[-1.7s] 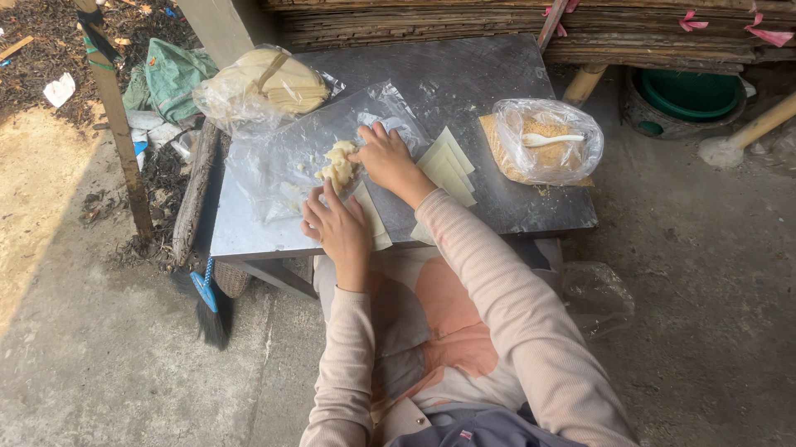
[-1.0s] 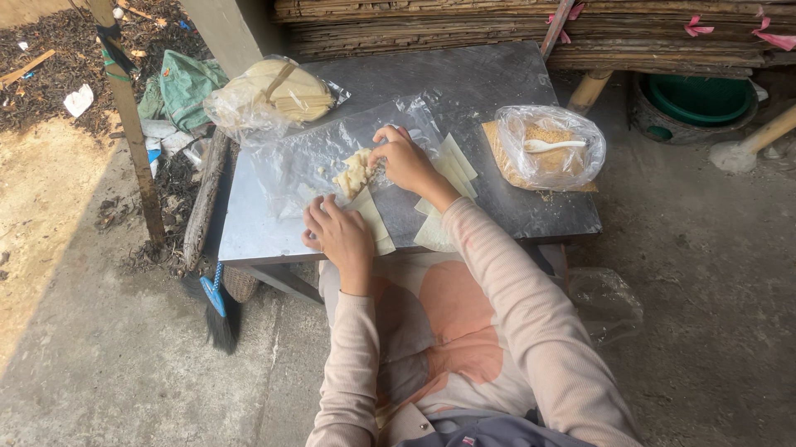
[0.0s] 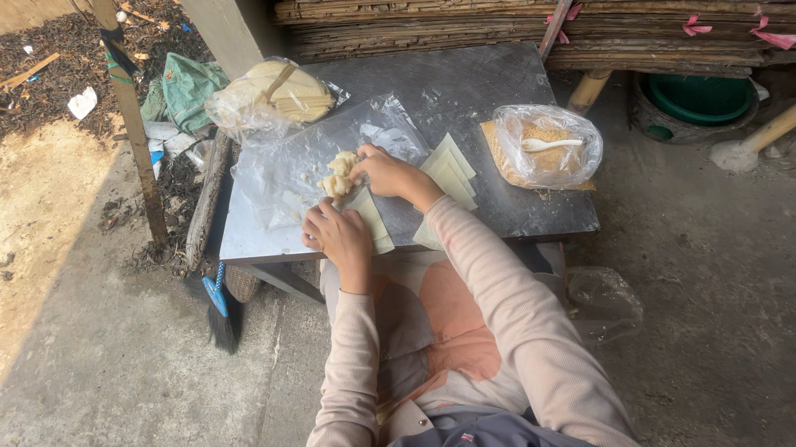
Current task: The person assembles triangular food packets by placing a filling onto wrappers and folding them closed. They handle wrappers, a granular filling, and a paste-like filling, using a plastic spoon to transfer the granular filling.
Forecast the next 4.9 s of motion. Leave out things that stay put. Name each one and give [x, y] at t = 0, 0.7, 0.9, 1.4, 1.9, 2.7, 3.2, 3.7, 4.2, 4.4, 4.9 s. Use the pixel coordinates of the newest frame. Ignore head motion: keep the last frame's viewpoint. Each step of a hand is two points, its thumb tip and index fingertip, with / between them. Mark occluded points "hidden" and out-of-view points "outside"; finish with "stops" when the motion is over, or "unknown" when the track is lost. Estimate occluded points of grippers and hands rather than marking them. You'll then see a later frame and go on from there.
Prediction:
left hand: [346, 213]/[330, 201] [345, 215]/[331, 202] [346, 214]/[331, 201] [345, 214]/[332, 202] [338, 210]/[328, 200] [453, 222]/[419, 181] [451, 222]/[418, 181] unknown
right hand: [380, 182]/[352, 179] [384, 171]/[367, 171] [387, 171]/[362, 172] [390, 176]/[371, 178] [453, 170]/[427, 173] [474, 190]/[453, 169] [471, 205]/[432, 193] [474, 178]/[432, 176] [477, 157]/[433, 153] [477, 157]/[433, 145] [466, 139]/[436, 124]

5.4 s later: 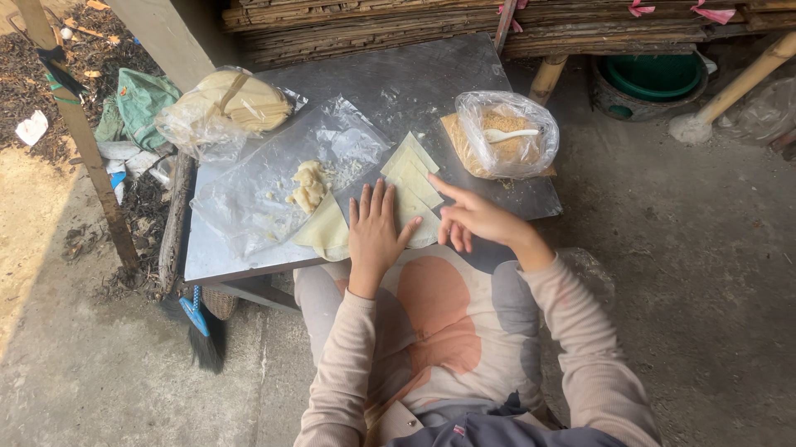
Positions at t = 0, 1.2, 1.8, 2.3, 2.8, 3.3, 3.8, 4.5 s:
white plastic spoon: [509, 134] [512, 132] [507, 136] [521, 152] [433, 226] [434, 225] [505, 170] [511, 136]
left hand: [421, 218]/[388, 185] [419, 256]/[414, 238] [413, 245]/[415, 239] [406, 250]/[409, 242] [409, 250]/[409, 243] [410, 250]/[408, 243] [412, 250]/[409, 241] [413, 250]/[408, 231]
right hand: [446, 213]/[431, 176] [528, 134]/[526, 126] [531, 128]/[524, 133] [554, 155]/[542, 153] [466, 230]/[461, 224] [467, 230]/[462, 221] [531, 179]/[526, 173] [443, 252]/[445, 247]

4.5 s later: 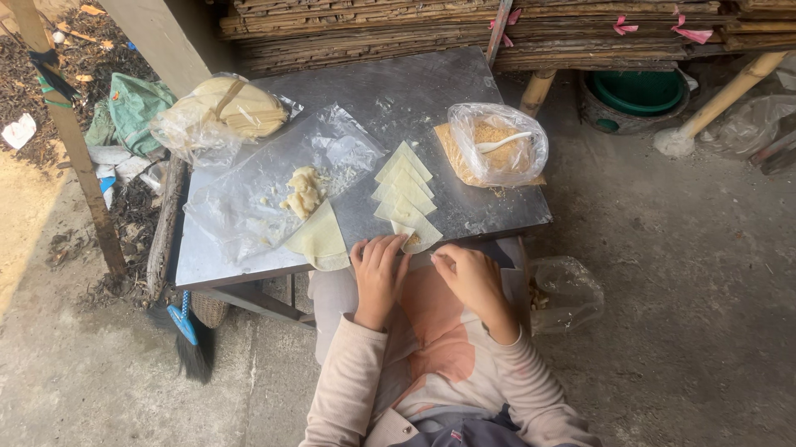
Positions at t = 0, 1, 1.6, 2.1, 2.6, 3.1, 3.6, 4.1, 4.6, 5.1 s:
pale triangular wrapper: [415, 231] [406, 225] [407, 217] [408, 224] [408, 222] [405, 217] [406, 216] [405, 210] [403, 206] [406, 203]
left hand: [406, 253]/[401, 234] [405, 253]/[403, 237] [400, 229]/[401, 223] [407, 234]/[405, 228] [405, 230]/[405, 225] [403, 226]/[400, 223] [403, 221]/[398, 220] [403, 214]/[398, 213] [404, 210]/[394, 213] [404, 206]/[399, 206]
right hand: [436, 256]/[438, 250] [418, 248]/[414, 237] [413, 221]/[425, 211] [414, 229]/[417, 224] [410, 222]/[413, 220] [411, 217]/[412, 216] [410, 217]/[411, 214] [410, 212]/[410, 209] [408, 208]/[409, 204] [412, 203]/[409, 203]

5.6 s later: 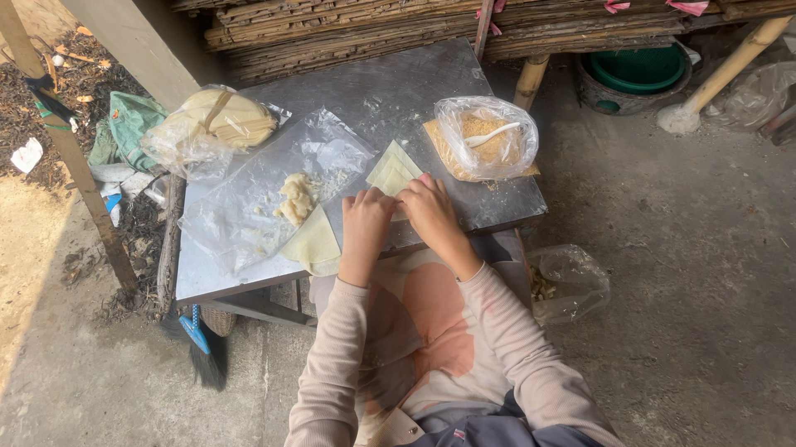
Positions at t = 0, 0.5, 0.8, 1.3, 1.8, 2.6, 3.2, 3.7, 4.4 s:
white plastic spoon: [489, 135] [489, 135] [489, 135] [489, 135] [489, 135] [489, 135] [489, 135] [487, 127] [466, 190]
pale triangular wrapper: [396, 201] [394, 198] [391, 194] [388, 185] [391, 169] hidden hidden hidden hidden
pale triangular wrapper: [392, 202] [392, 202] [392, 202] [392, 202] [392, 202] [406, 200] [422, 224] [416, 223] [414, 221]
left hand: [390, 207]/[392, 204] [392, 208]/[388, 199] [391, 214]/[386, 192] [393, 212]/[382, 183] [397, 217]/[389, 210] [397, 221]/[390, 219] [418, 252]/[414, 247] [409, 250]/[411, 243] [408, 247]/[411, 240]
right hand: [399, 204]/[398, 199] [400, 206]/[394, 187] [402, 197]/[393, 193] [391, 191]/[392, 185] [395, 178]/[394, 165] [571, 276]/[583, 258] [512, 138]/[522, 118] [504, 117]/[501, 114] [507, 189]/[497, 187]

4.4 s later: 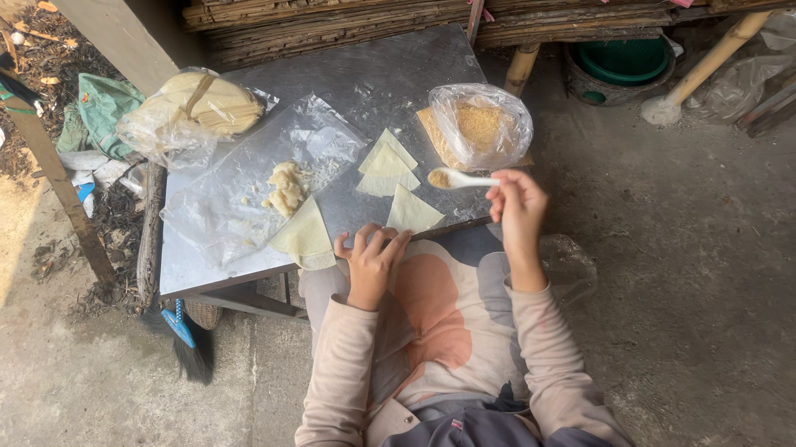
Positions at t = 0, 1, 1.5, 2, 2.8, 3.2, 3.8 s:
white plastic spoon: [463, 180] [486, 122] stops
right hand: [503, 179]/[494, 177] [508, 126]/[506, 115] [437, 240]/[434, 230] [426, 241]/[424, 221] [425, 239]/[423, 221] [428, 239]/[425, 223] [424, 229]/[421, 223]

